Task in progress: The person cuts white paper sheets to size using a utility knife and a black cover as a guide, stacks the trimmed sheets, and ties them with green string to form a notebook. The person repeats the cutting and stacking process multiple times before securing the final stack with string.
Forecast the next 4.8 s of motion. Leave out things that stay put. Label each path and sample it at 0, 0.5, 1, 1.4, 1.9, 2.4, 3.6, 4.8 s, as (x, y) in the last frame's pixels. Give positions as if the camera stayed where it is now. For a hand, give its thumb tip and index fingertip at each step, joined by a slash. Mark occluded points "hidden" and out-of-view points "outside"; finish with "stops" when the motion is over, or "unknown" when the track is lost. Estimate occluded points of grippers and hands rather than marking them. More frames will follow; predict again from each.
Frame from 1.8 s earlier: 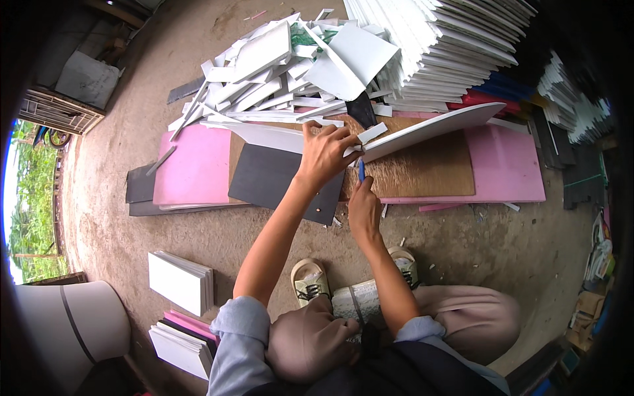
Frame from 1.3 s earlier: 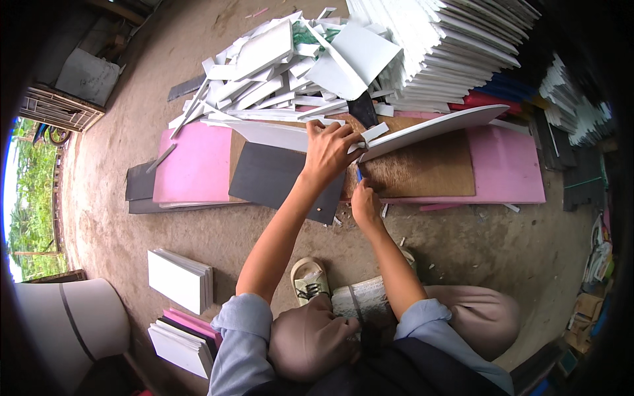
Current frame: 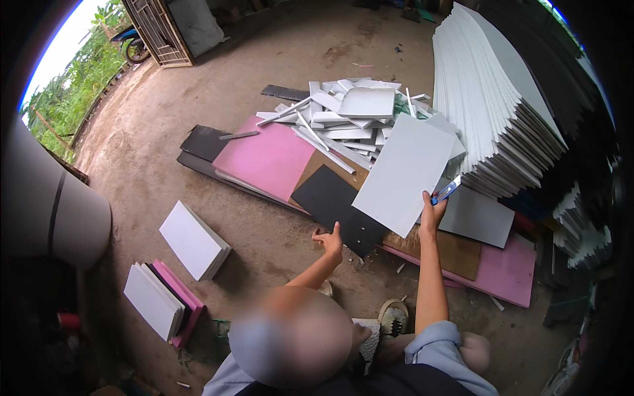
blue utility knife: (446, 191) (382, 182) (367, 179) (364, 186) (370, 197) stops
black cover board: (337, 208) (265, 197) (291, 197) (300, 191) (302, 152) (314, 193) stops
white rectangular sheet: (404, 174) (345, 191) (335, 180) stops
left hand: (338, 223)/(317, 231) (248, 212)/(236, 205) (276, 211)/(263, 199) (285, 202)/(272, 190) (268, 159)/(267, 151) (282, 216)/(281, 206) (301, 220)/(288, 202) (311, 246)/(303, 208)
right hand: (425, 191)/(435, 191) (369, 191)/(376, 189) (361, 188)/(366, 187) (365, 194)/(374, 185) (344, 122)/(331, 133) (345, 198)/(347, 187) (344, 200)/(347, 189) (341, 202)/(345, 191)

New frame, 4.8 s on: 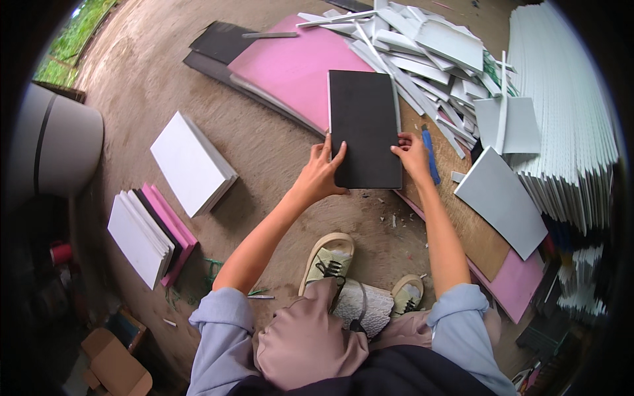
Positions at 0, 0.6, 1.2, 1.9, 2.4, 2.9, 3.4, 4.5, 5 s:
blue utility knife: (430, 154) (426, 141) (432, 140) (396, 94) (393, 229) (397, 86) (397, 127) (409, 126) (442, 112)
black cover board: (365, 129) (371, 128) (367, 128) (366, 127) (369, 130) (366, 127) (366, 129) (369, 126) (329, 107)
left hand: (345, 195)/(347, 144) (352, 187)/(346, 129) (379, 162)/(378, 103) (381, 164)/(377, 103) (383, 158)/(378, 99) (380, 163)/(376, 102) (380, 161)/(378, 102) (397, 144)/(383, 110) (359, 120)/(354, 92)
right hand: (392, 148)/(399, 136) (417, 146)/(427, 137) (427, 148)/(434, 146) (395, 91)/(397, 92) (398, 234)/(399, 230) (396, 89)/(401, 91) (400, 125)/(399, 124) (393, 124)/(402, 121) (425, 115)/(435, 112)

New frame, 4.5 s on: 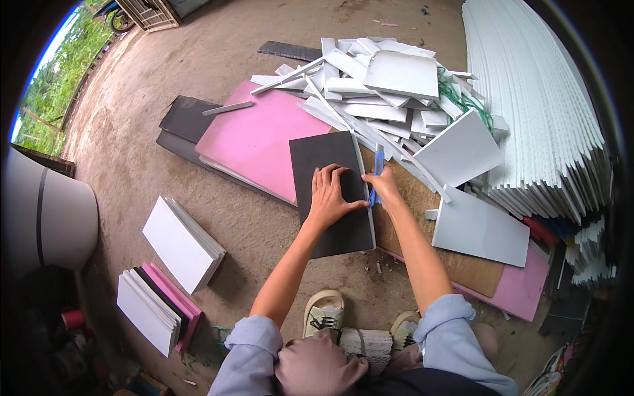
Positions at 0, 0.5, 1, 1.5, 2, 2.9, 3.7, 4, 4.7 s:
blue utility knife: (377, 173) (404, 155) (508, 184) (479, 224) (478, 222) (475, 215) (411, 236) (398, 236) (483, 217)
black cover board: (331, 194) (292, 181) (302, 220) stops
white rectangular sheet: (364, 183) (362, 186) (464, 256) (419, 249) (431, 255) (429, 257) (423, 244) (437, 245) (436, 250)
left hand: (365, 200)/(345, 169) (325, 183)/(315, 157) (446, 139)/(436, 95) (436, 180)/(441, 154) (452, 181)/(454, 170) (450, 190)/(461, 179) (454, 200)/(449, 178) (458, 209)/(450, 189) (465, 187)/(447, 141)
right hand: (361, 176)/(370, 169) (387, 164)/(398, 157) (482, 186)/(502, 172) (471, 223)/(466, 216) (468, 223)/(469, 220) (469, 218)/(466, 220) (409, 228)/(410, 234) (395, 236)/(399, 236) (464, 216)/(479, 210)

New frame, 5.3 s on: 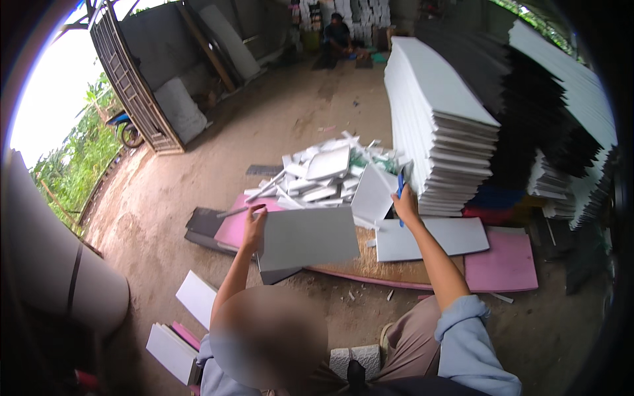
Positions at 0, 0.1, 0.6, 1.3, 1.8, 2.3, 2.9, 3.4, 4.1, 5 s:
blue utility knife: (400, 190) (377, 196) (332, 250) (332, 255) (332, 255) (332, 255) (332, 249) (430, 255) (388, 238) (367, 247)
black cover board: (278, 271) (278, 271) (278, 271) (278, 271) (278, 271) (278, 271) (278, 271) (278, 271) (278, 271) (277, 247)
white rectangular sheet: (307, 238) (284, 242) (283, 246) (199, 310) stops
long white sheet: (433, 239) (433, 239) (433, 239) (433, 239) (433, 239) (433, 239) (433, 239) (421, 248) (358, 259) (376, 247)
thin white strip: (386, 180) (365, 179) (369, 195) stops
left hand: (266, 210)/(266, 208) (238, 225)/(237, 224) (272, 276)/(269, 273) (207, 339)/(203, 338) (210, 334)/(201, 334) (232, 286)/(223, 280) (285, 268)/(283, 264) (380, 258)/(370, 250) (302, 270)/(300, 265) (262, 285)/(253, 282)
right hand: (392, 193)/(402, 188) (367, 196)/(379, 195) (331, 244)/(338, 236) (228, 313)/(224, 301) (228, 310)/(225, 299) (268, 268)/(265, 264) (339, 259)/(341, 248) (431, 261)/(429, 259) (396, 245)/(395, 243) (372, 258)/(376, 248)

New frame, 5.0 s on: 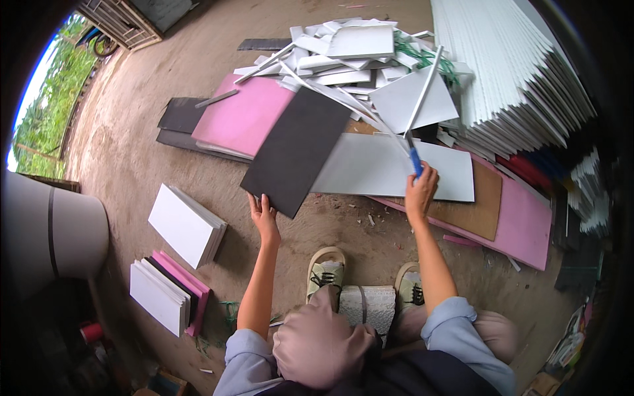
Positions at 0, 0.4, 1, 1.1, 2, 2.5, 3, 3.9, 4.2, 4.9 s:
blue utility knife: (415, 160) (452, 176) (454, 186) (454, 186) (454, 186) (454, 186) (453, 177) (433, 169) (425, 157) (416, 194)
black cover board: (297, 151) (358, 178) (359, 166) (364, 164) (362, 165) (359, 166) (367, 165) (370, 165) (367, 165) (364, 166)
left hand: (263, 193)/(251, 187) (301, 168)/(297, 156) (304, 155)/(299, 144) (315, 153)/(309, 142) (316, 166)/(311, 151) (315, 167)/(310, 153) (353, 174)/(351, 149) (401, 203)/(411, 160) (396, 204)/(410, 160) (394, 203)/(408, 161)
right hand: (416, 175)/(424, 163) (449, 185)/(458, 177) (418, 151)/(416, 144) (417, 160)/(418, 153) (413, 170)/(424, 157) (411, 173)/(423, 159) (442, 179)/(451, 169) (429, 173)/(432, 171) (420, 159)/(426, 162) (416, 198)/(417, 197)

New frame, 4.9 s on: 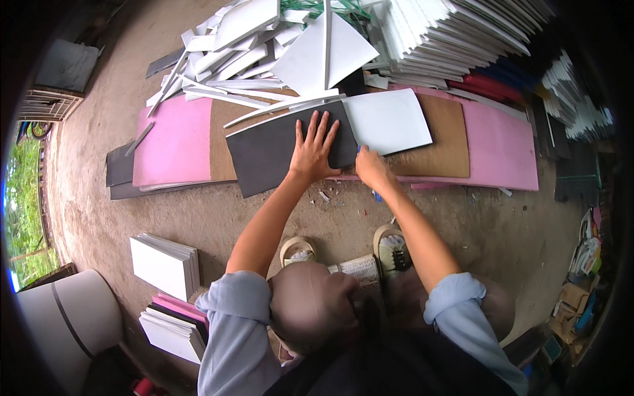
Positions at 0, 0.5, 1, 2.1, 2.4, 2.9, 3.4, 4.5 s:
blue utility knife: (361, 154) (369, 180) (353, 112) (372, 183) (394, 145) (349, 130) (378, 126) (371, 139)
black cover board: (290, 148) (295, 147) (296, 145) (297, 148) (292, 146) (189, 165) (182, 164) (182, 164)
long white sheet: (386, 122) (386, 122) (386, 122) (386, 122) (386, 122) (386, 122) (325, 141) (329, 133)
left hand: (340, 172)/(338, 121) (340, 171)/(340, 121) (344, 175)/(340, 123) (341, 172)/(340, 122) (360, 167)/(353, 133) (237, 159)/(235, 143) (316, 144)/(299, 107) (347, 122)/(342, 113)
right hand: (363, 157)/(366, 154) (372, 181)/(373, 178) (349, 114)/(356, 116) (367, 187)/(371, 184) (384, 143)/(386, 150) (346, 131)/(351, 133) (376, 132)/(378, 124) (365, 144)/(374, 145)

